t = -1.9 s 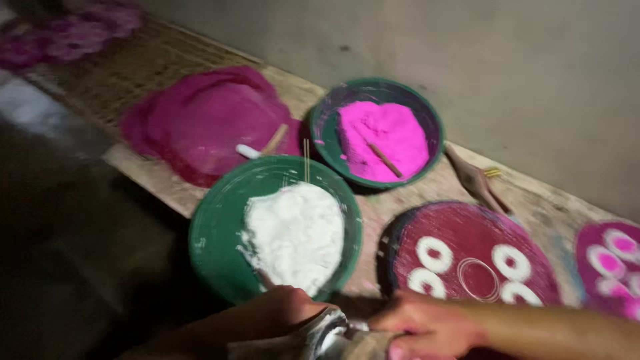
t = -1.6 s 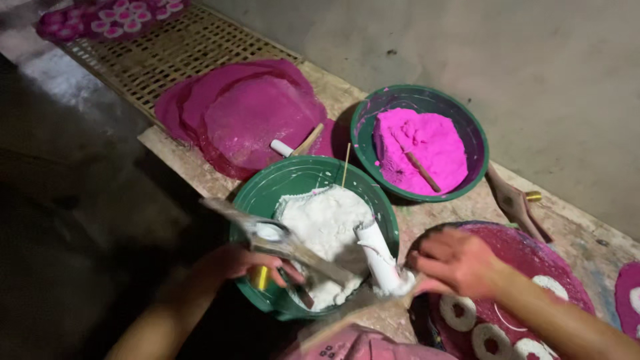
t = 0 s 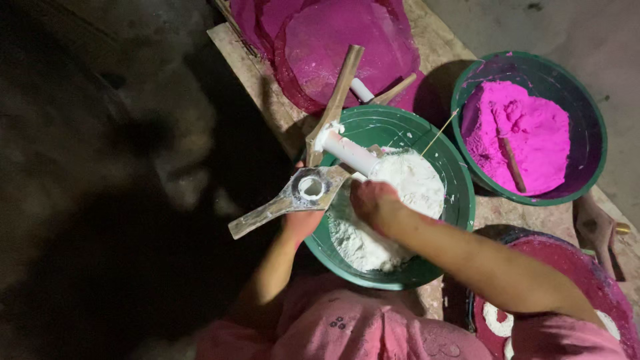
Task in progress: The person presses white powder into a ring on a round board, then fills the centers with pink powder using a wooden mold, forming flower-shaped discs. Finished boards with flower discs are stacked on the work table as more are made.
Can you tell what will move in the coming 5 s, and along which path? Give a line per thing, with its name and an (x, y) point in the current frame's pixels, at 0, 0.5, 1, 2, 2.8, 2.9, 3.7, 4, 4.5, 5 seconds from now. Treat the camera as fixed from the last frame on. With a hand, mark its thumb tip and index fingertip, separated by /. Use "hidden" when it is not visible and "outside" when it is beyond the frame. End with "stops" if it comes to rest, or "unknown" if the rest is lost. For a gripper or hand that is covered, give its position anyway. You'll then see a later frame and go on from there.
wooden press mold with brass tube: (310, 187) (310, 188) (317, 193) (369, 218) (384, 215) (389, 215) (382, 183) (354, 154) (447, 260) (505, 358)
wooden plunger with white piston: (326, 137) (326, 139) (334, 143) (411, 177) (435, 183) (448, 187) (391, 119) (366, 110) (564, 245) outside
flat wooden spatula with white residue: (358, 180) (372, 203) (389, 232) (444, 234) (432, 225) (413, 225) (411, 178) (391, 218) (402, 235) (411, 251)
left hand: (330, 189)/(320, 169) (332, 191)/(326, 172) (338, 194)/(331, 176) (383, 227)/(381, 184) (399, 230)/(401, 194) (405, 235)/(408, 195) (388, 186)/(375, 142) (367, 164)/(340, 116) (447, 288)/(483, 277) outside/(516, 354)
right hand: (360, 202)/(355, 189) (351, 216)/(342, 207) (410, 242)/(393, 240) (473, 254)/(452, 239) (483, 261)/(475, 255) (447, 262)/(452, 265) (431, 218)/(422, 192) (418, 243)/(408, 218) (598, 277)/(540, 206) outside

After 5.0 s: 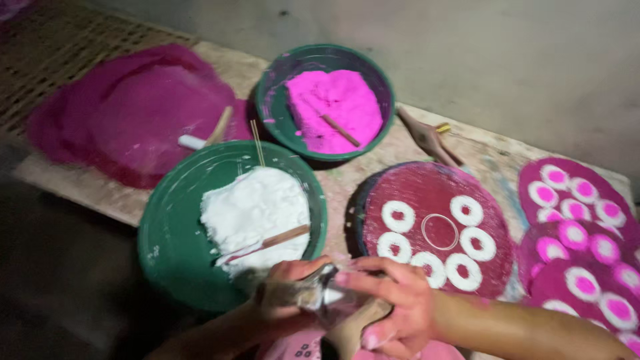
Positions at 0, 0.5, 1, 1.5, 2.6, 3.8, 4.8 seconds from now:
wooden press mold with brass tube: (320, 290) (294, 257) (525, 226) (367, 225) (457, 159) (463, 258) (452, 227)
wooden plunger with white piston: (355, 325) (357, 256) (601, 268) (369, 265) (528, 180) (500, 253) (473, 221)
left hand: (336, 308)/(331, 280) (333, 267)/(339, 241) (422, 241)/(440, 224) (345, 240)/(326, 186) (399, 240)/(402, 225) (433, 191)/(452, 180) (413, 170)/(425, 171)
right hand: (369, 331)/(377, 327) (389, 316)/(370, 240) (535, 322)/(529, 268) (387, 298)/(393, 236) (493, 250)/(465, 196) (525, 287)/(488, 302) (498, 240)/(497, 273)

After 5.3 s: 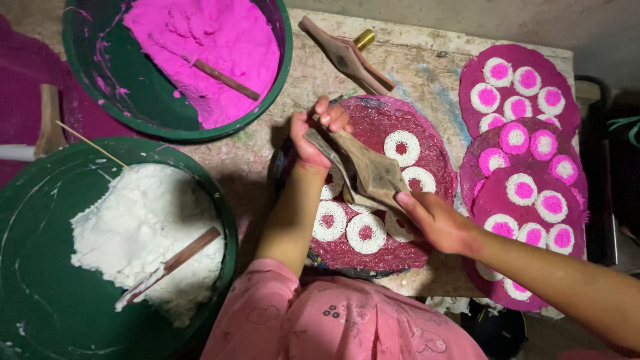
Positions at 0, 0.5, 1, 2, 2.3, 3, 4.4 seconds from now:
wooden press mold with brass tube: (355, 185) (467, 198) (531, 224) (470, 210) (488, 228) (483, 215) (335, 198)
wooden plunger with white piston: (376, 172) (517, 205) (579, 248) (514, 225) (528, 249) (523, 238) (346, 177)
thin white ring: hidden hidden (375, 181) (334, 211) stops
round board with dark red mesh: (366, 185) (366, 185) (366, 185) (371, 194) (365, 183) (367, 201) (362, 193)
left hand: (308, 113)/(318, 114) (358, 200)/(364, 144) (363, 201)/(372, 138) (322, 238)/(282, 207) (312, 238)/(309, 206) (332, 240)/(294, 204) (253, 139)/(276, 144)
right hand: (403, 195)/(403, 220) (540, 241)/(482, 236) (586, 296)/(521, 256) (521, 272)/(457, 241) (531, 291)/(471, 257) (523, 284)/(474, 253) (372, 189)/(388, 212)

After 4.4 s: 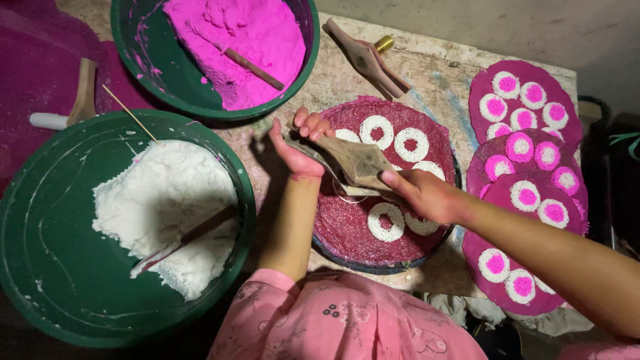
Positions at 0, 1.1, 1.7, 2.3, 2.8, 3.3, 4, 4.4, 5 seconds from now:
wooden press mold with brass tube: (350, 182) (383, 185) (470, 194) (447, 203) outside (104, 351) (69, 269) (70, 278) (63, 280)
wooden plunger with white piston: (362, 163) (393, 167) (502, 201) (477, 209) (341, 343) (250, 327) (39, 207) (33, 216) (27, 219)
flat wooden spatula with white residue: (187, 239) (187, 239) (187, 239) (187, 239) (187, 239) (187, 239) (160, 243) (163, 224) (214, 241)
thin white ring: (351, 187) (351, 187) (362, 191) (361, 232) hidden hidden (336, 222) stops
left hand: (277, 121)/(298, 127) (315, 131)/(337, 130) (369, 209)/(344, 167) (367, 251)/(348, 197) outside outside/(143, 336) (102, 257)/(76, 241) (93, 261)/(54, 253) (87, 264)/(40, 258)
right hand: (386, 174)/(398, 201) (426, 179)/(427, 187) (519, 236)/(468, 222) (474, 256)/(456, 242) (364, 346)/(351, 298) (289, 326)/(298, 287) (184, 240)/(170, 220) (191, 218)/(182, 208) (239, 237)/(243, 235)

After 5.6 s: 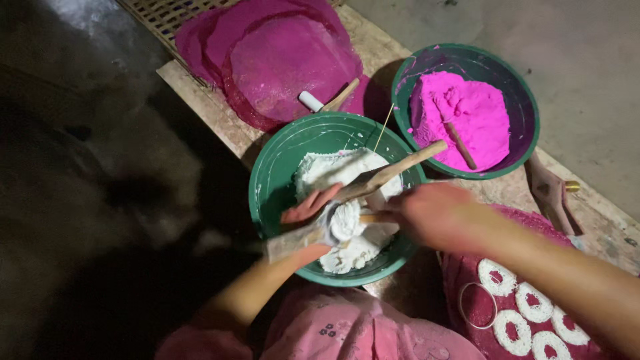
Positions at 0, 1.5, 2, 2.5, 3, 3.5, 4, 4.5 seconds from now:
wooden press mold with brass tube: (338, 222) (310, 175) (308, 161) (276, 137) (407, 249) (485, 331) (522, 284) (377, 247)
wooden plunger with white piston: (368, 183) (328, 138) (320, 112) (285, 94) (570, 272) outside (548, 297) (365, 271)
flat wooden spatula with white residue: (374, 217) (363, 181) (357, 194) (344, 226) (334, 243) (325, 259) stops
left hand: (341, 234)/(338, 197) (325, 184)/(316, 153) (319, 165)/(302, 125) (300, 146)/(292, 133) (430, 284)/(441, 262) outside/(509, 343) (516, 328)/(537, 263) (340, 215)/(335, 200)
right hand: (401, 231)/(394, 224) (410, 205)/(401, 190) (375, 210)/(361, 183) (360, 237)/(344, 212) (582, 291)/(545, 229) outside outside/(514, 323) (397, 314)/(403, 268)

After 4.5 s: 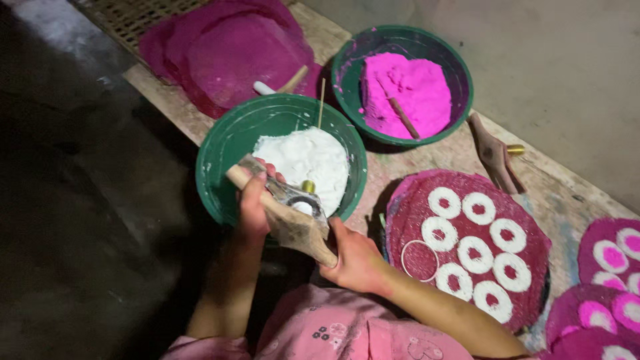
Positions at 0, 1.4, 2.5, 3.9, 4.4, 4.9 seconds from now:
wooden press mold with brass tube: (302, 205) (449, 281) (425, 247) (569, 359) (569, 354) (570, 349)
wooden plunger with white piston: (292, 228) (485, 274) (448, 248) outside outside outside
left hand: (264, 177)/(261, 164) (422, 196)/(435, 197) (402, 176)/(408, 187) (436, 272)/(434, 258) (439, 264)/(436, 262) (437, 269)/(435, 268)
right hand: (323, 265)/(330, 224) (511, 306)/(474, 324) (464, 271)/(460, 286) outside outside outside

